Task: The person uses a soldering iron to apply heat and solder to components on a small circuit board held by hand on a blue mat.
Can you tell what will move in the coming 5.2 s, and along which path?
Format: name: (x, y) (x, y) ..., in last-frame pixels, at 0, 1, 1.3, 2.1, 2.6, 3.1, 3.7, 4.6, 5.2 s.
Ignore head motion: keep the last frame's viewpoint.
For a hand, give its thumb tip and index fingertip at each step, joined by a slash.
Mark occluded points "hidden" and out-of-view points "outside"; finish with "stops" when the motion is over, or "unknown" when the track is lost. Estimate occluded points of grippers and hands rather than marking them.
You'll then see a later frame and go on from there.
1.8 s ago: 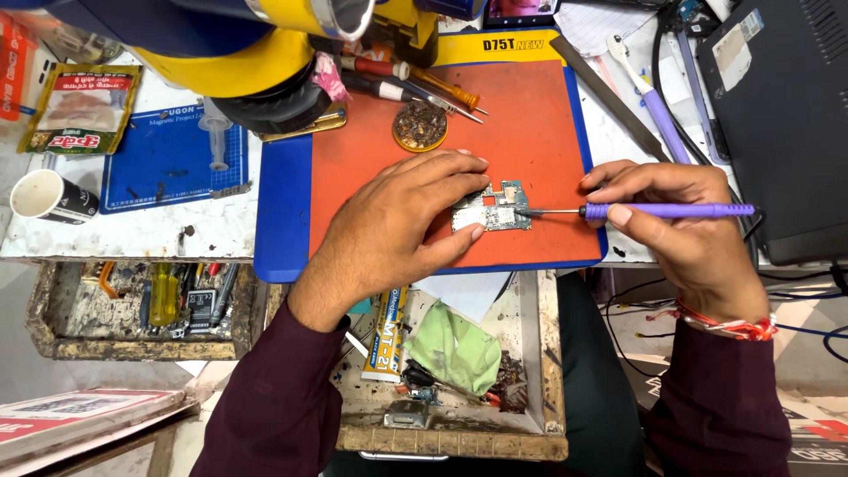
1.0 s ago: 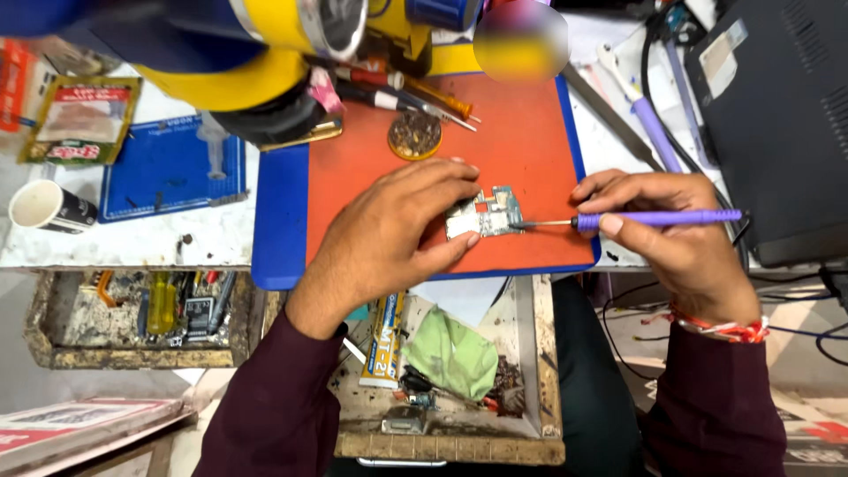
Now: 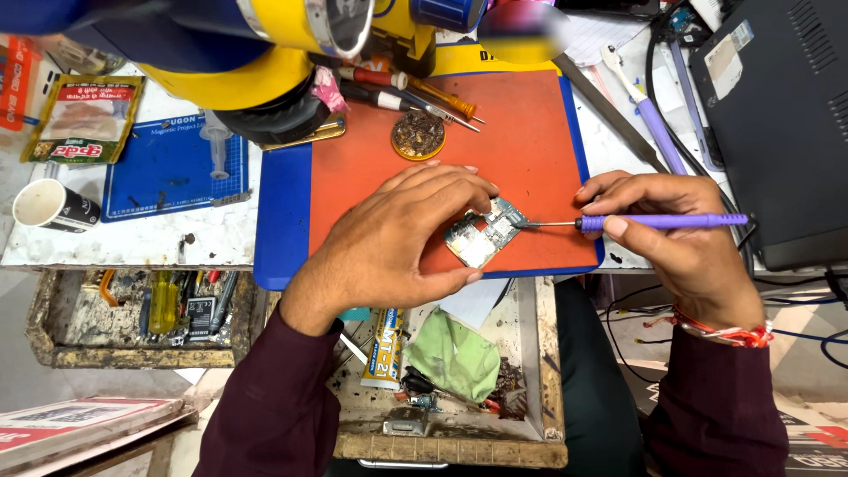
purple soldering iron: (632, 223) (614, 224) (615, 223) (628, 213) (655, 186) (665, 180) (675, 195) (636, 205) (635, 213)
small circuit board: (485, 233) (476, 232) (477, 232) (478, 228) (479, 228) (466, 187) (489, 192) (486, 215) (487, 209)
left hand: (470, 279)/(481, 212) (485, 281)/(486, 196) (485, 282)/(485, 196) (462, 274)/(503, 173) (485, 275)/(491, 203) (472, 211)/(463, 163) (471, 229)/(490, 163) (482, 247)/(476, 129) (482, 253)/(484, 119)
right hand: (607, 229)/(595, 214) (592, 232)/(580, 210) (594, 229)/(582, 210) (609, 212)/(597, 193) (653, 180)/(630, 166) (687, 191)/(659, 154) (691, 211)/(675, 190) (635, 206)/(615, 175) (624, 219)/(609, 204)

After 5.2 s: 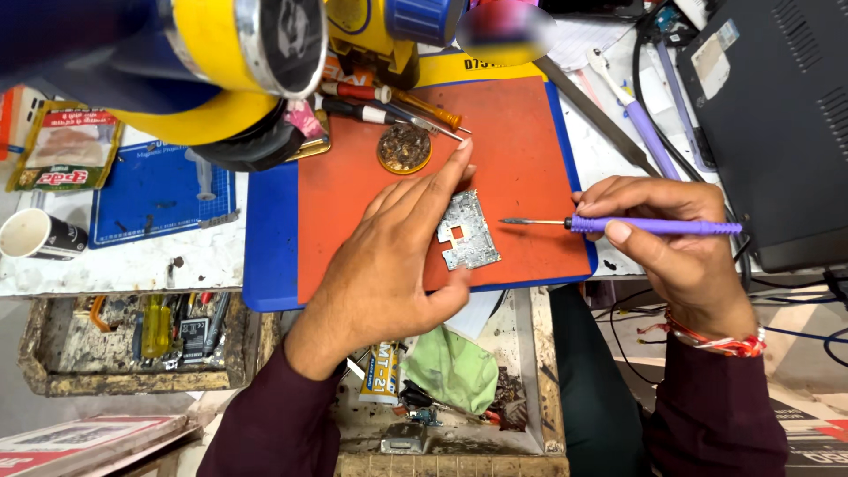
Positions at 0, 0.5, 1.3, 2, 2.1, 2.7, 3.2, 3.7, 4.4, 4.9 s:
purple soldering iron: (621, 225) (606, 233) (601, 235) (603, 235) (603, 232) (604, 232) (608, 232) (611, 231) (612, 213) (604, 227)
left hand: (465, 274)/(459, 139) (465, 272)/(463, 151) (461, 274)/(466, 166) (462, 272)/(468, 166) (462, 271)/(468, 166) (464, 271)/(467, 166) (465, 271)/(468, 167) (466, 269)/(471, 167) (460, 253)/(467, 185) (461, 269)/(460, 175)
right hand: (611, 232)/(595, 217) (590, 243)/(576, 222) (587, 243)/(573, 224) (587, 241)/(577, 224) (588, 241)/(578, 225) (588, 241)/(579, 225) (590, 240)/(580, 224) (593, 236)/(587, 221) (618, 228)/(604, 213) (590, 233)/(581, 221)

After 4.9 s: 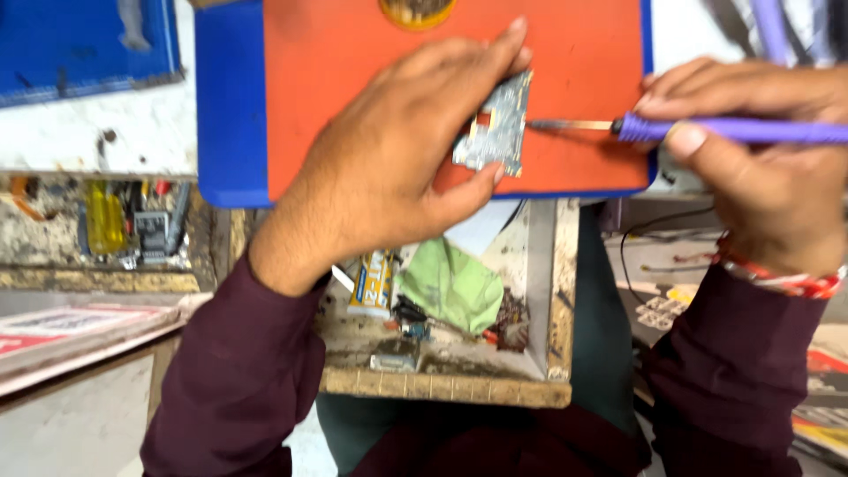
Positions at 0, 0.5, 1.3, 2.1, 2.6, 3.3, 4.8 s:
purple soldering iron: (696, 131) (683, 146) (674, 159) (681, 149) stops
small circuit board: (496, 126) (492, 135) (499, 143) (504, 125) stops
left hand: (489, 172)/(516, 23) (493, 185)/(510, 27) (494, 197)/(509, 42) (501, 185)/(524, 23) (500, 185)/(523, 39) stops
right hand: (674, 137)/(664, 120) (659, 149)/(646, 133) (649, 167)/(630, 147) (656, 165)/(632, 139) (657, 161)/(636, 137) (655, 161)/(643, 137) (659, 160)/(648, 140)

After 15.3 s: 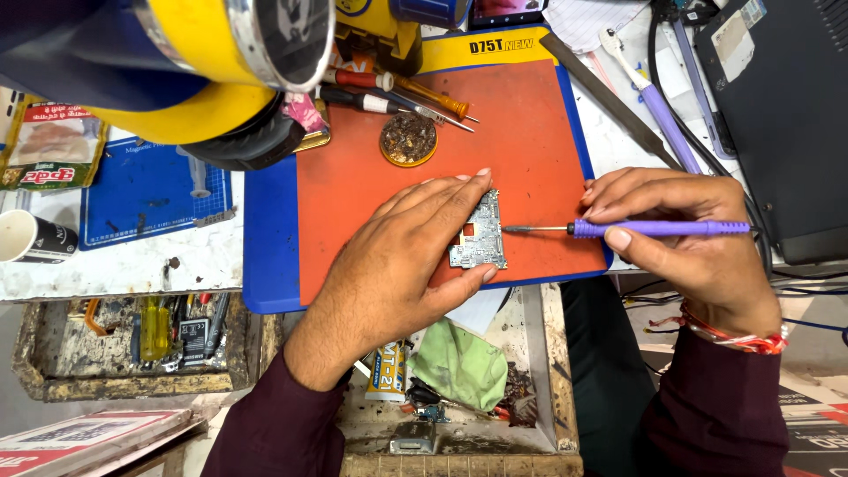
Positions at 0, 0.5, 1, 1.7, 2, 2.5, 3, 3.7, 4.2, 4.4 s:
purple soldering iron: (625, 229) (625, 231) (626, 228) (626, 227) (626, 229) (626, 231) (634, 225) (598, 158) (552, 104) (541, 139)
small circuit board: hidden (478, 231) (478, 231) (477, 230) (478, 231) (478, 233) (475, 232) (453, 232) (444, 225) (444, 223)
right hand: (610, 238)/(600, 220) (610, 240)/(600, 223) (611, 238)/(602, 226) (610, 238)/(600, 226) (610, 238)/(601, 225) (608, 239)/(598, 223) (618, 232)/(609, 221) (556, 168)/(557, 164) (532, 110)/(528, 117) (520, 164)/(516, 159)

